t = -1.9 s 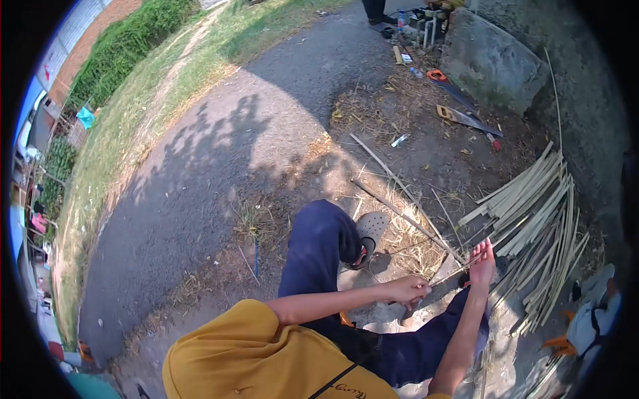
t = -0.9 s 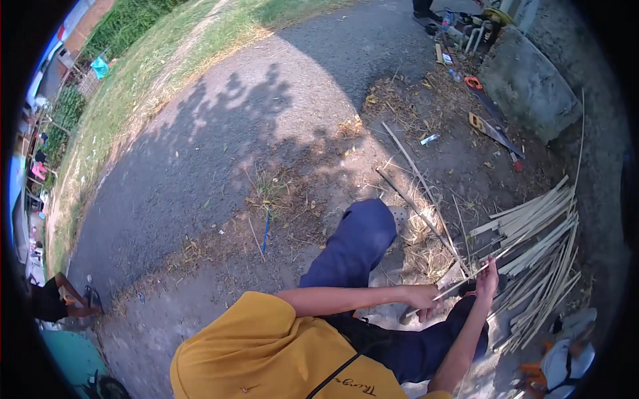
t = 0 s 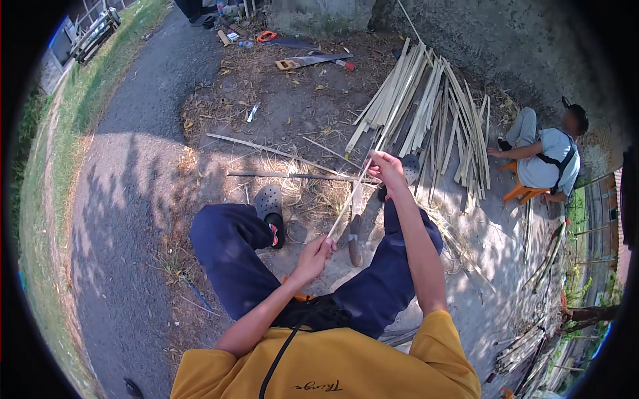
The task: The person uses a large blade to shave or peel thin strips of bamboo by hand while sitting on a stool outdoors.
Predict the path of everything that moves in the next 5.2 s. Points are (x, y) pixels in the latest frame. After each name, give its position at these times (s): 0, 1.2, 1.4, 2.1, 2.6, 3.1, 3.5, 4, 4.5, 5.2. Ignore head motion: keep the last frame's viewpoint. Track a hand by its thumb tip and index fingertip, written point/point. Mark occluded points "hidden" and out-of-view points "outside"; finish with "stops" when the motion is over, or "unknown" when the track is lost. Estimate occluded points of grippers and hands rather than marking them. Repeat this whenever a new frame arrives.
thin bamboo strip: (367, 167) (408, 153) (411, 149) (412, 88) (297, 115) (361, 179) (376, 200) (388, 212) (388, 217) (406, 212)
left hand: (331, 239)/(336, 248) (329, 249)/(331, 253) (331, 245)/(328, 238) (373, 161)/(369, 141) (279, 113)/(279, 95) (319, 177)/(326, 176) (367, 202)/(374, 201) (369, 200)/(374, 204) (373, 203)/(377, 208) (393, 209)/(395, 200)
right hand: (375, 146)/(370, 152) (418, 139)/(412, 137) (417, 142)/(412, 139) (411, 117)/(407, 111) (375, 118)/(365, 111) (402, 189)/(400, 179) (409, 218)/(410, 209) (405, 229)/(405, 219) (402, 236)/(405, 227) (419, 234)/(421, 227)

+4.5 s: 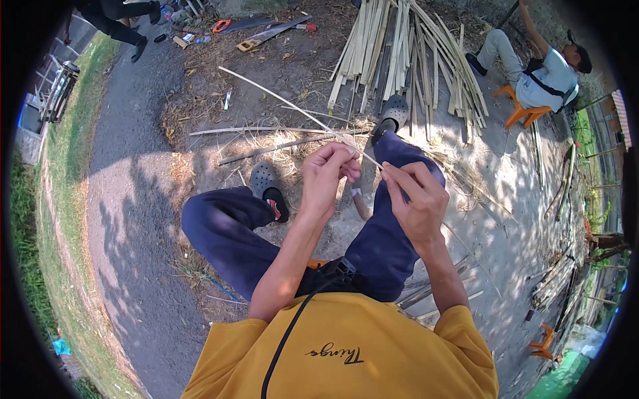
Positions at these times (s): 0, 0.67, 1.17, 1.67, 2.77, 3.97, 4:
thin bamboo strip: (367, 158) (382, 145) (314, 116) (198, 82) (256, 118) (328, 151) (328, 150)
machete with wooden handle: (356, 193) (356, 193) (356, 193) (356, 193) (354, 167) (307, 156) (306, 154)
left hand: (348, 146)/(354, 151) (366, 145)/(369, 137) unknown
right hand: (389, 174)/(388, 164) (403, 167)/(404, 159) unknown

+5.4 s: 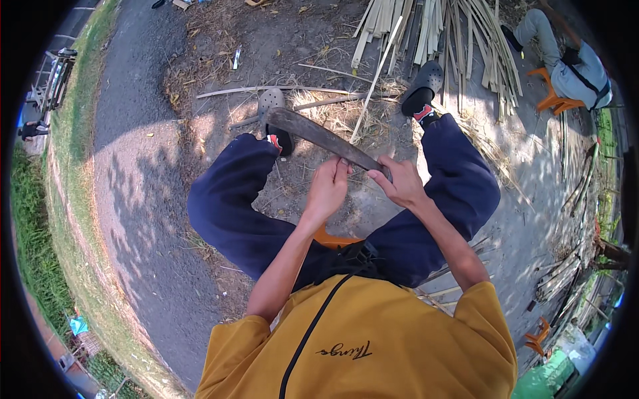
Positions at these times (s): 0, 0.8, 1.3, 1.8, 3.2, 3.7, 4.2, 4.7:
thin bamboo strip: (350, 142) (332, 169) (332, 172) (332, 168) (332, 168) (331, 176) (330, 170) (331, 168)
machete with wooden handle: (332, 142) (323, 162) (326, 148) (325, 153) (330, 143) (335, 136) (329, 138) (320, 155)
left hand: (342, 160)/(344, 172) (333, 169)/(336, 176) (331, 171)/(334, 181) (331, 167)/(334, 177) (333, 170)/(332, 176) (331, 176)/(331, 179) (329, 174)/(329, 178) (331, 168)/(331, 175)
right hand: (371, 166)/(382, 161) (347, 171)/(356, 173) (344, 161)/(350, 164) (347, 158)/(352, 160) (351, 155)/(357, 159) (351, 153)/(355, 155) (350, 149)/(353, 154) (346, 164)/(353, 171)

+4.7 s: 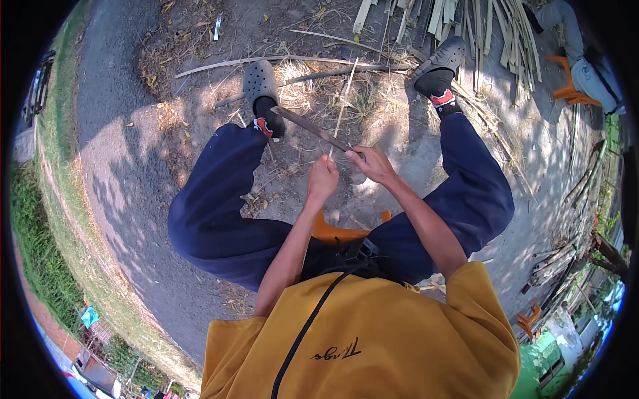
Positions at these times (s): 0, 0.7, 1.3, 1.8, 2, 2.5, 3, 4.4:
thin bamboo strip: (330, 155) (327, 164) (331, 166) (328, 161) (327, 177) (326, 178) (323, 189) (345, 163)
machete with wooden handle: (318, 131) (323, 126) (326, 118) (321, 122) (334, 108) (331, 121) (344, 101) (378, 121)
left hand: (330, 155)/(330, 161) (328, 164)/(328, 168) (329, 166)/(329, 172) (328, 166)/(328, 170) (326, 176)/(327, 180) (324, 185)/(325, 189) (322, 192)/(322, 195) (320, 214)/(319, 219)
right hand: (348, 151)/(355, 156) (346, 148)/(350, 148) (349, 142)/(357, 149) (347, 136)/(353, 144) (351, 136)/(356, 140) (354, 137)/(362, 145) (360, 126)/(363, 134) (380, 136)/(393, 134)

